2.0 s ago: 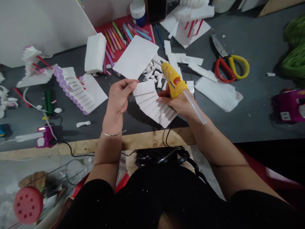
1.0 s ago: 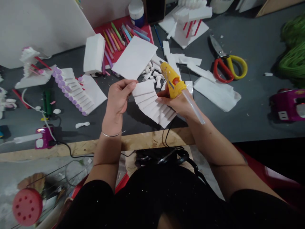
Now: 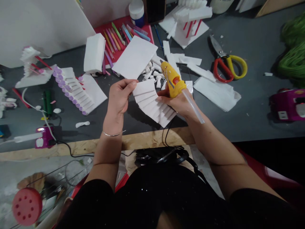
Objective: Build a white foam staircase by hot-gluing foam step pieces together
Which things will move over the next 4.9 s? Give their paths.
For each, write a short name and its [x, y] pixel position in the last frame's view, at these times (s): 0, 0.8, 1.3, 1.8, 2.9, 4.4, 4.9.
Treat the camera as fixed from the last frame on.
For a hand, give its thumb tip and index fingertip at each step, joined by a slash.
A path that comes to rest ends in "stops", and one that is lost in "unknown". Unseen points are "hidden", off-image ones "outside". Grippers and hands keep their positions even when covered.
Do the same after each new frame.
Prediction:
white foam staircase: [152, 103] [152, 103] [152, 103] [155, 87] [114, 104] [97, 103] [108, 108]
yellow hot glue gun: [173, 79] [173, 79] [173, 79] [184, 72] [170, 64] [154, 72] [146, 89]
white foam base sheet: [135, 59] [135, 59] [135, 59] [135, 59] [135, 59] [125, 84] [129, 111]
left hand: [138, 81]/[136, 84] [139, 82]/[136, 85] [137, 79]/[135, 80] [157, 98]/[155, 94] [114, 111]/[112, 107] [100, 110]/[101, 108] [109, 116]/[107, 116]
right hand: [155, 99]/[165, 91] [154, 98]/[164, 89] [154, 97]/[165, 89] [161, 85]/[168, 79] [149, 80]/[164, 71] [139, 91]/[149, 74] [140, 108]/[147, 95]

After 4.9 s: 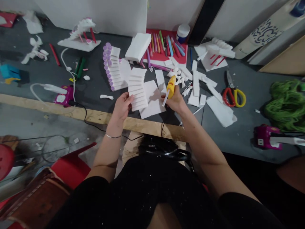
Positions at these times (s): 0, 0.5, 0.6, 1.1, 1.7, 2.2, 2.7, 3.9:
white foam staircase: [137, 89] [144, 96] stops
yellow hot glue gun: [171, 87] [175, 85] [174, 87] [180, 88] [173, 93] [169, 95] [167, 95] [163, 97]
left hand: [135, 95]/[132, 95] [143, 101]/[135, 97] [142, 101]/[134, 97] [141, 105]/[133, 100] [140, 103]/[133, 99] stops
right hand: [160, 100]/[169, 92] [162, 96]/[171, 89] [161, 97]/[170, 90] [166, 96]/[172, 90] [159, 105]/[166, 97] [155, 107]/[163, 98] [154, 108]/[162, 101] [152, 109]/[161, 101]

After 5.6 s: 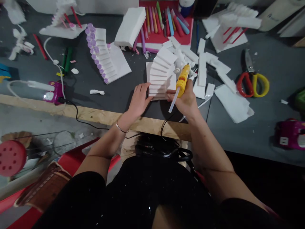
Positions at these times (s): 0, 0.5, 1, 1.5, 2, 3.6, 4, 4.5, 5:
white foam staircase: [161, 74] [163, 73] [160, 72] [160, 72] [159, 71] [142, 54] [155, 56] stops
yellow hot glue gun: hidden [188, 80] [187, 80] [188, 79] [188, 79] [179, 96] [168, 103] [166, 103] [165, 103]
left hand: [152, 96]/[150, 86] [156, 95]/[153, 81] [155, 96]/[153, 81] [155, 97]/[151, 81] [153, 96]/[151, 80] [145, 83]/[137, 63] [154, 85]/[148, 65] stops

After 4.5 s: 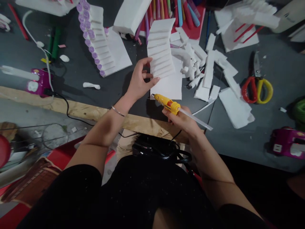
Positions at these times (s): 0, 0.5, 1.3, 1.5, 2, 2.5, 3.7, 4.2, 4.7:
yellow hot glue gun: [168, 104] [167, 103] [168, 102] [170, 103] [173, 103] [178, 103] [174, 103] [181, 103] [203, 89]
right hand: [162, 110]/[166, 115] [161, 110]/[166, 116] [162, 109]/[165, 115] [163, 110]/[167, 117] [166, 110]/[172, 121] [170, 109]/[176, 120] [166, 109]/[170, 117] [173, 109]/[178, 119] [188, 92]/[185, 96]

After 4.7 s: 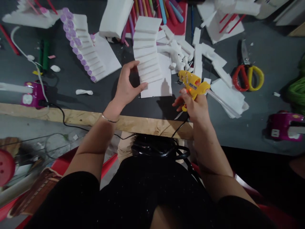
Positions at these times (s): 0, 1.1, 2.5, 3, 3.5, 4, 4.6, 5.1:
white foam staircase: [146, 51] [148, 65] [149, 66] [150, 66] [136, 54] [132, 48] [147, 47] [147, 48]
yellow hot glue gun: [193, 84] [184, 81] [185, 81] [185, 80] [183, 80] [160, 100] [158, 101] [157, 101]
left hand: [147, 86]/[138, 64] [143, 94]/[139, 75] [146, 93]/[139, 76] [147, 93]/[140, 74] [136, 80]/[130, 65] [133, 72]/[127, 59] [144, 64]/[139, 58] [145, 67]/[140, 58]
right hand: [178, 88]/[176, 92] [169, 91]/[172, 90] [168, 90]/[170, 88] [168, 90]/[172, 90] [168, 90]/[171, 89] [153, 106]/[156, 112] [150, 108]/[159, 117] [149, 107]/[158, 116]

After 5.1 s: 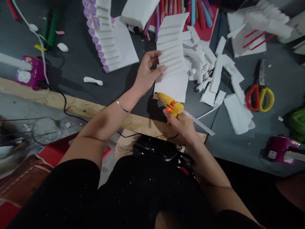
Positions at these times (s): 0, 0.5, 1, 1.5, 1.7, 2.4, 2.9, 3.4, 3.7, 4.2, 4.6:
white foam staircase: [171, 46] [170, 46] [171, 46] [171, 46] [170, 46] [158, 47] [166, 58] stops
yellow hot glue gun: [171, 104] [172, 104] [177, 105] [183, 105] [186, 106] [195, 88] [200, 84] [203, 84] stops
left hand: [164, 65]/[160, 55] [165, 65]/[160, 54] [167, 65]/[160, 54] [163, 69]/[158, 54] [163, 70]/[158, 54] [146, 77]/[143, 54] [150, 82]/[151, 61] [152, 82]/[150, 63] [152, 83]/[151, 63] [153, 83]/[151, 65] [153, 84]/[151, 66]
right hand: [162, 110]/[168, 120] [164, 109]/[168, 119] [168, 109]/[174, 122] [173, 110]/[177, 123] [177, 109]/[180, 123] [189, 90]/[178, 93] [189, 84]/[180, 87] [194, 84]/[181, 88] [193, 84]/[181, 87] [192, 84]/[183, 89] [191, 84]/[183, 89]

